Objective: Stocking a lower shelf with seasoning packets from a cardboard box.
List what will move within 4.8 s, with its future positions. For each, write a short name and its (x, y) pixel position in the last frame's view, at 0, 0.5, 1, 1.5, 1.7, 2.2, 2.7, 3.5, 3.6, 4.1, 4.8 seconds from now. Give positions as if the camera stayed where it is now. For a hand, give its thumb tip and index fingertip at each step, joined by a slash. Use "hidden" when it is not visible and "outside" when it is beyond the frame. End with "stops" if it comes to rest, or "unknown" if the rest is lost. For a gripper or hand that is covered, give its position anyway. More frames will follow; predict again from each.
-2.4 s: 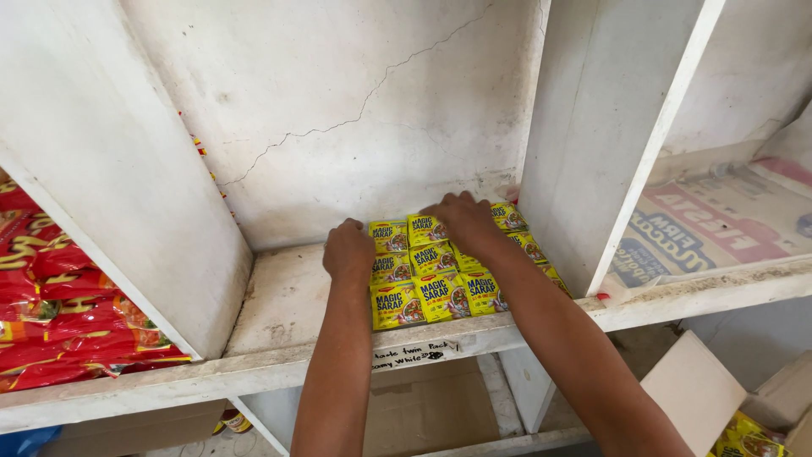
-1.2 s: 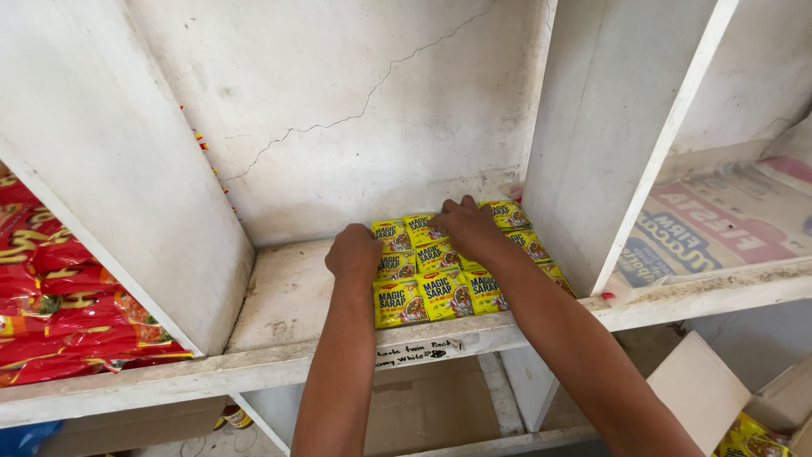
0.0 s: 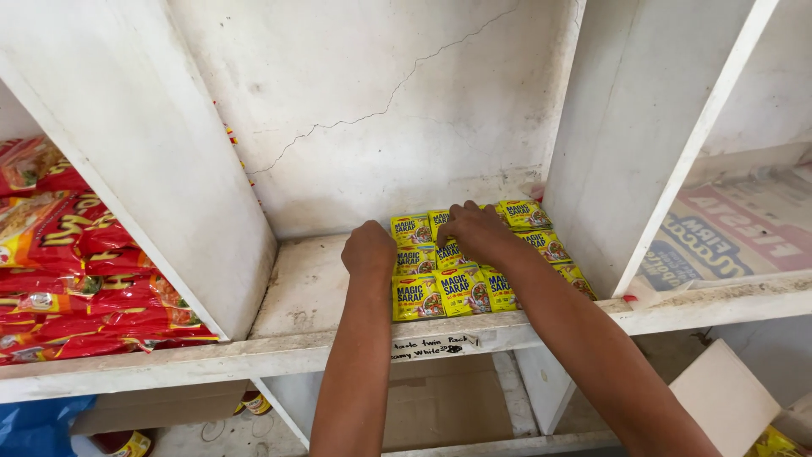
left hand: (381, 235)/(379, 238) (385, 237)/(384, 238) (396, 232)/(388, 231) (404, 238)/(397, 218) (399, 233)/(392, 226) (387, 230)/(387, 228) (390, 229)/(392, 226) (416, 244)/(403, 225) (420, 249)/(403, 224) (418, 246)/(400, 225) (407, 235)/(392, 226)
right hand: (463, 240)/(444, 246) (465, 250)/(428, 233) (458, 237)/(446, 235) (447, 259)/(446, 242) (454, 233)/(451, 229) (484, 203)/(466, 198) (477, 214)/(459, 212) (447, 244)/(437, 246) (451, 248)/(437, 255) (436, 267)/(433, 261) (430, 271)/(433, 265)

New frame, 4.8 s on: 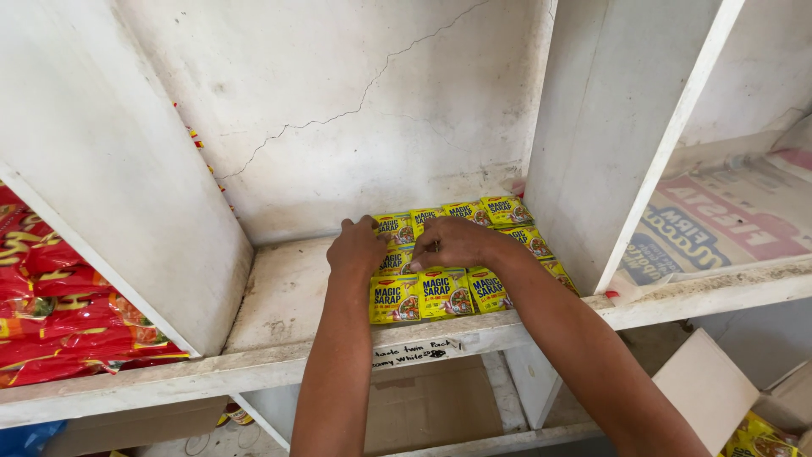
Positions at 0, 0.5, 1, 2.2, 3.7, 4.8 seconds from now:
left hand: (389, 236)/(374, 227) (374, 255)/(367, 242) (381, 288)/(371, 282) unknown
right hand: (413, 272)/(417, 265) (464, 266)/(462, 260) (488, 300)/(487, 283) outside outside outside

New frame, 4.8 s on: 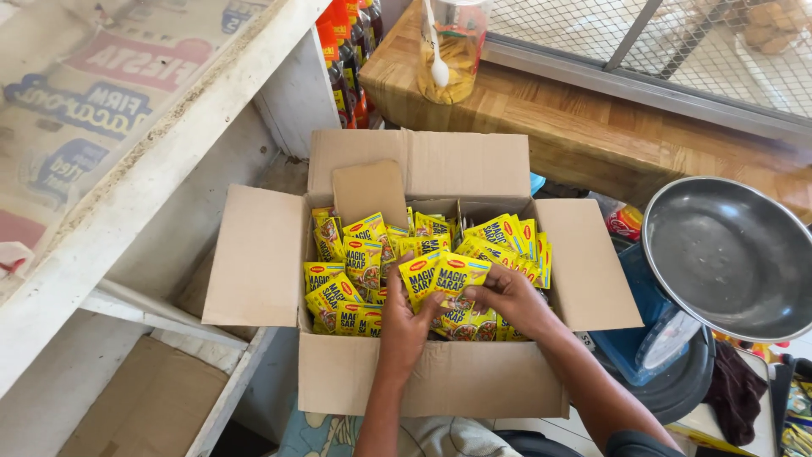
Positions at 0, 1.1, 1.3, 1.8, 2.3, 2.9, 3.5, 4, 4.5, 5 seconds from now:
yellow Magic Sarap seasoning packet: (422, 279) (425, 271) (420, 278) outside outside outside outside outside outside outside
yellow Magic Sarap seasoning packet: (459, 281) (483, 268) (484, 270) (430, 310) (301, 327) (34, 418) outside outside outside outside
left hand: (438, 290)/(414, 254) (429, 289)/(407, 257) (420, 296)/(393, 263) (375, 326)/(361, 306) (302, 362)/(270, 352) outside outside outside outside outside
right hand: (474, 286)/(472, 284) (503, 270)/(508, 278) (498, 274)/(503, 282) (445, 297)/(452, 304) (328, 342)/(327, 326) (97, 441)/outside outside outside outside outside

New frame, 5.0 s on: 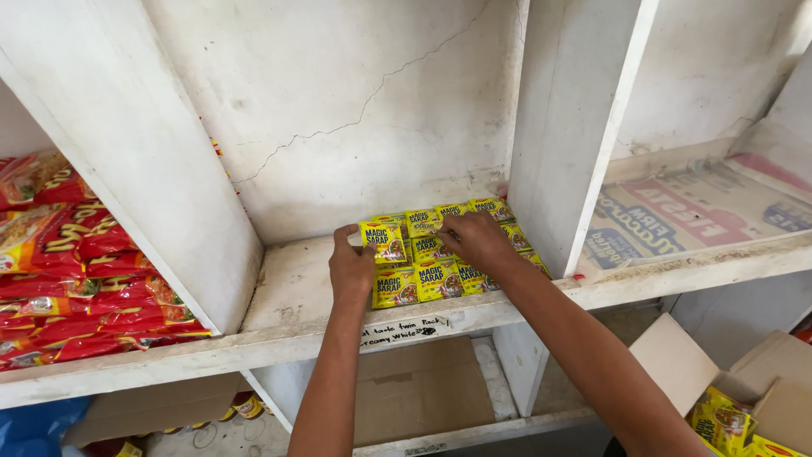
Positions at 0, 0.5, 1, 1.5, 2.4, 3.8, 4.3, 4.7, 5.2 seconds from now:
yellow Magic Sarap seasoning packet: (383, 242) (390, 255) (392, 257) (395, 256) (392, 256) (392, 257) (394, 256) (393, 256) hidden
yellow Magic Sarap seasoning packet: (429, 234) (427, 246) (428, 250) (431, 251) (427, 253) (431, 251) (431, 251) (431, 251) hidden
left hand: (372, 245)/(354, 230) (375, 256)/(364, 245) (389, 264)/(378, 250) (377, 257)/(374, 246) (389, 264)/(378, 251) (371, 255)/(368, 251) (373, 256)/(369, 251) (362, 246)/(358, 230) unknown
right hand: (440, 235)/(450, 233) (442, 246)/(443, 240) (438, 255)/(429, 249) (511, 184)/(496, 169) (435, 261)/(421, 256) (509, 191)/(494, 179) (504, 196)/(486, 188) (523, 213)/(502, 206) outside

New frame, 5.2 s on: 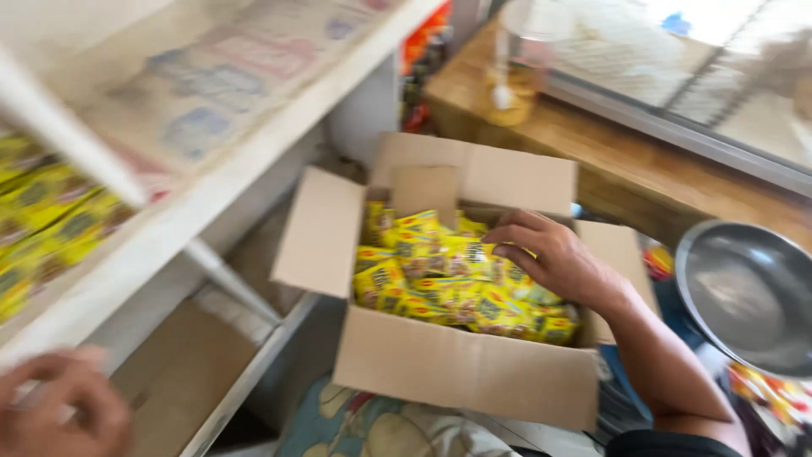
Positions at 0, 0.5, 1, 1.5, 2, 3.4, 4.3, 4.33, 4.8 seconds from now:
yellow Magic Sarap seasoning packet: hidden hidden (518, 262) (525, 255) (415, 261) (429, 254) outside outside outside
yellow Magic Sarap seasoning packet: hidden hidden hidden hidden hidden (475, 242) (140, 231) (85, 233) (20, 220)
right hand: (498, 255)/(487, 244) (541, 278)/(546, 265) (503, 269)/(511, 243) (527, 232)/(528, 228) (482, 235)/(479, 228) (485, 249)/(487, 244) (156, 211)/(134, 191) (103, 208)/(76, 191) outside

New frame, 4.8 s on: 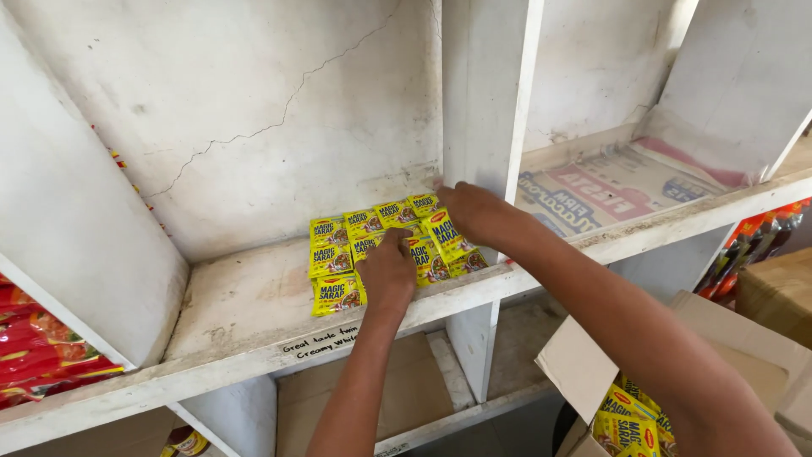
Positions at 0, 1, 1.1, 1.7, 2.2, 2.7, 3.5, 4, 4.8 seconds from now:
yellow Magic Sarap seasoning packet: (416, 250) (407, 239) (407, 240) (405, 238) (404, 241) (402, 240) hidden hidden hidden
yellow Magic Sarap seasoning packet: hidden hidden hidden hidden hidden hidden hidden (698, 430) (673, 427)
left hand: (404, 242)/(407, 235) (419, 263)/(411, 244) (420, 263)/(415, 244) (356, 240)/(356, 223) (410, 250)/(405, 239) (412, 266)/(413, 262) (389, 245)/(392, 234) (564, 373)/(577, 369) (653, 425)/(657, 402)
right hand: (454, 207)/(440, 192) (454, 262)/(454, 254) (458, 261)/(455, 256) (432, 284)/(418, 263) (454, 261)/(437, 250) (456, 264)/(442, 260) outside/(633, 424) outside (682, 430)/(718, 446)

